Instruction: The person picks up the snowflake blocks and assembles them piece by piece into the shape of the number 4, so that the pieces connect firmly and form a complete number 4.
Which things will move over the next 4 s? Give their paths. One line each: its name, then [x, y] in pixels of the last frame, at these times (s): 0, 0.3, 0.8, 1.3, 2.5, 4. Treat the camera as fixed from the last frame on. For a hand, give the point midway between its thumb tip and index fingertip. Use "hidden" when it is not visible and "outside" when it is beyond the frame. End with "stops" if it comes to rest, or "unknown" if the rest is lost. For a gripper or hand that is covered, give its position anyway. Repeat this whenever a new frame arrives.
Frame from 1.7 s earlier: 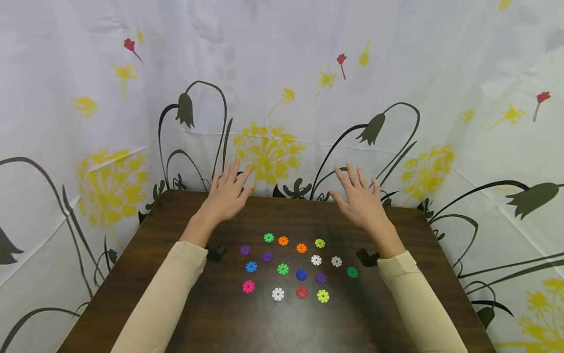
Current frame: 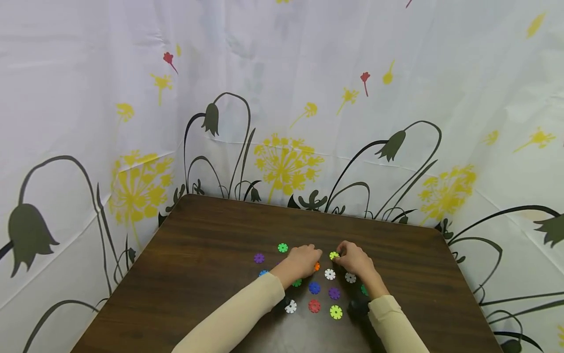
orange snowflake block: [316, 267] [315, 268] [314, 257] [305, 237] [304, 239] [299, 233]
yellow snowflake block: [334, 256] [335, 255] [341, 248] [335, 235] [314, 240] [307, 234]
left hand: [305, 261] [302, 265] [301, 257] [293, 236] [292, 239] [290, 235]
right hand: [325, 255] [326, 255] [332, 249] [326, 237] [309, 241] [299, 234]

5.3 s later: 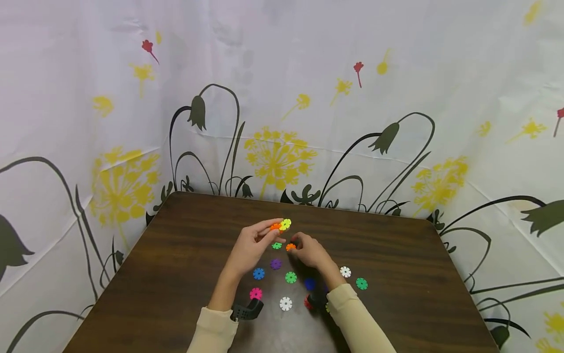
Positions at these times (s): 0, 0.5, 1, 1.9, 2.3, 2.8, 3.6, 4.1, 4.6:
orange snowflake block: [275, 227] [282, 228] [277, 227] [282, 226] [283, 227] [283, 229] [275, 226] [273, 234] [258, 229]
yellow snowflake block: [285, 225] [293, 228] [288, 229] [293, 230] [294, 231] [292, 233] [286, 232] [282, 235] [266, 228]
orange snowflake block: [291, 247] [292, 249] [294, 252] [306, 233] [304, 232] [303, 235] [296, 234] [292, 237] [277, 229]
left hand: [271, 225] [275, 231] [270, 228] [274, 228] [275, 229] [275, 230] [274, 227] [279, 235] [266, 228]
right hand: [280, 244] [281, 247] [285, 246] [300, 230] [297, 230] [295, 234] [287, 233] [284, 238] [305, 239]

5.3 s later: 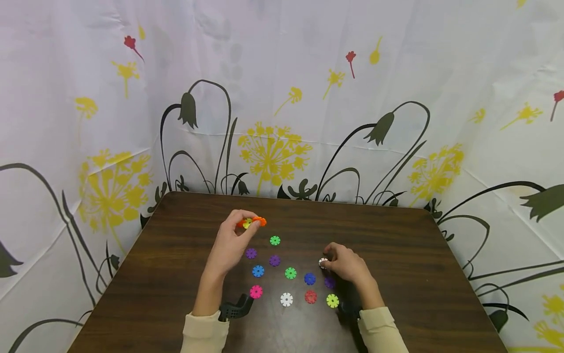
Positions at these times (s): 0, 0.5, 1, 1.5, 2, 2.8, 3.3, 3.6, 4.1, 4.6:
orange snowflake block: [241, 225] [241, 224] [240, 225] [239, 226] [243, 226] [249, 226] [265, 230] [267, 231] hidden hidden
yellow snowflake block: [248, 224] [248, 223] [247, 224] [246, 225] [250, 225] [255, 228] [271, 233] [273, 234] [276, 236] [279, 235]
orange snowflake block: [260, 222] [260, 222] [259, 223] [260, 224] [263, 224] [270, 228] [286, 235] [288, 236] [291, 238] [294, 237]
white snowflake block: [323, 263] [324, 262] [325, 262] [325, 262] [322, 260] [313, 243] [308, 240] [301, 241] stops
left hand: [250, 222] [250, 221] [249, 222] [249, 222] [252, 223] [256, 226] [272, 232] [274, 234] [278, 237] [282, 238]
right hand: [311, 257] [312, 261] [314, 259] [314, 262] [314, 259] [305, 243] [300, 240] [293, 241] stops

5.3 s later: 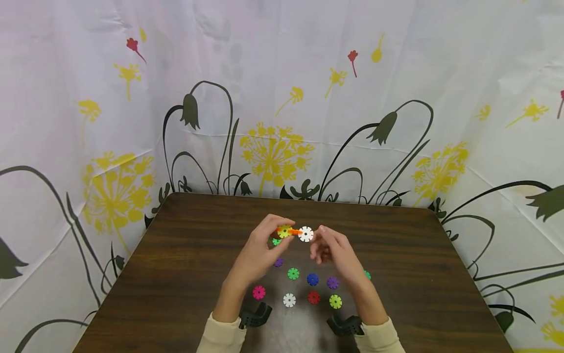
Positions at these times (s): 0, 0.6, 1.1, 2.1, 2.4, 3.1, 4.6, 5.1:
orange snowflake block: [279, 230] [266, 231] [260, 230] [260, 228] [261, 229] hidden [264, 234] [264, 235]
yellow snowflake block: [285, 232] [275, 230] [268, 228] [268, 227] [269, 226] [273, 230] [270, 234] [271, 235]
orange snowflake block: [294, 232] [286, 228] [279, 226] [278, 224] [279, 224] [285, 230] stops
white snowflake block: [306, 233] [297, 230] [291, 225] [289, 223] [289, 225] [295, 233] stops
purple snowflake block: [332, 283] [332, 283] [334, 282] [337, 281] [337, 278] [334, 255] [305, 237] [305, 236]
left hand: [283, 231] [275, 230] [268, 227] [267, 224] [269, 225] [275, 231] stops
right hand: [304, 234] [314, 262] [319, 275] [323, 277] [325, 272] [323, 252] [300, 236] [299, 237]

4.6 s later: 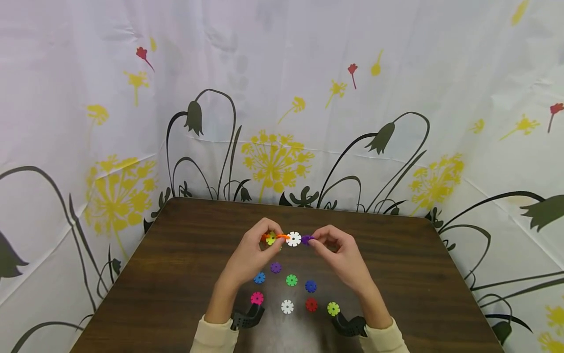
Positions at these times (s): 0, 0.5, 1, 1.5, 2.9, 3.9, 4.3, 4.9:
orange snowflake block: [264, 238] [264, 239] [265, 240] [269, 242] [261, 236] [251, 233] [255, 233] [266, 236]
orange snowflake block: [283, 237] [284, 237] [284, 239] [286, 242] [279, 235] [270, 226] [274, 227] [287, 233]
white snowflake block: [293, 238] [294, 238] [295, 241] [296, 244] [289, 235] [279, 221] [282, 223] [296, 232]
purple snowflake block: [306, 240] [306, 240] [305, 241] [307, 242] [300, 234] [287, 216] [292, 219] [306, 229]
white snowflake block: hidden hidden hidden hidden [347, 270] [349, 268] [344, 270] [340, 234]
left hand: [273, 238] [274, 239] [274, 241] [277, 244] [271, 232] [257, 222] [262, 224] [275, 232]
right hand: [300, 241] [299, 242] [296, 243] [297, 244] [318, 245] [337, 267] [335, 266] [332, 235]

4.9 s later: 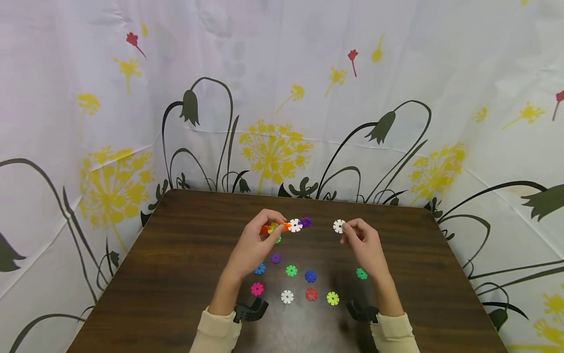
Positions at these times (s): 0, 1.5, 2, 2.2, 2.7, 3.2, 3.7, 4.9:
orange snowflake block: [264, 229] hidden hidden hidden [258, 227] [251, 224] [252, 224] [260, 227]
yellow snowflake block: [272, 228] [279, 235] [275, 235] [275, 234] [266, 226] [258, 224] hidden hidden
orange snowflake block: [285, 227] [291, 230] [291, 230] [290, 228] [279, 221] [271, 216] [270, 217] [280, 223]
white snowflake block: [295, 226] [301, 228] [300, 230] [299, 229] [288, 221] [279, 214] [278, 213] [289, 219]
purple snowflake block: [305, 223] [312, 225] [310, 230] [311, 229] [300, 218] [289, 210] [287, 207] [299, 214]
white snowflake block: [339, 227] [322, 226] [321, 230] [319, 229] [311, 217] [299, 207] [296, 202] [309, 210]
dark green snowflake block: [361, 274] [361, 274] [361, 274] [361, 274] [361, 274] [361, 274] [361, 270] [344, 232]
left hand: [274, 226] [283, 232] [281, 231] [280, 230] [270, 222] [259, 215] [258, 214] [269, 218]
right hand: [331, 227] [314, 227] [311, 232] [310, 231] [331, 232] [348, 264] [351, 269] [334, 233]

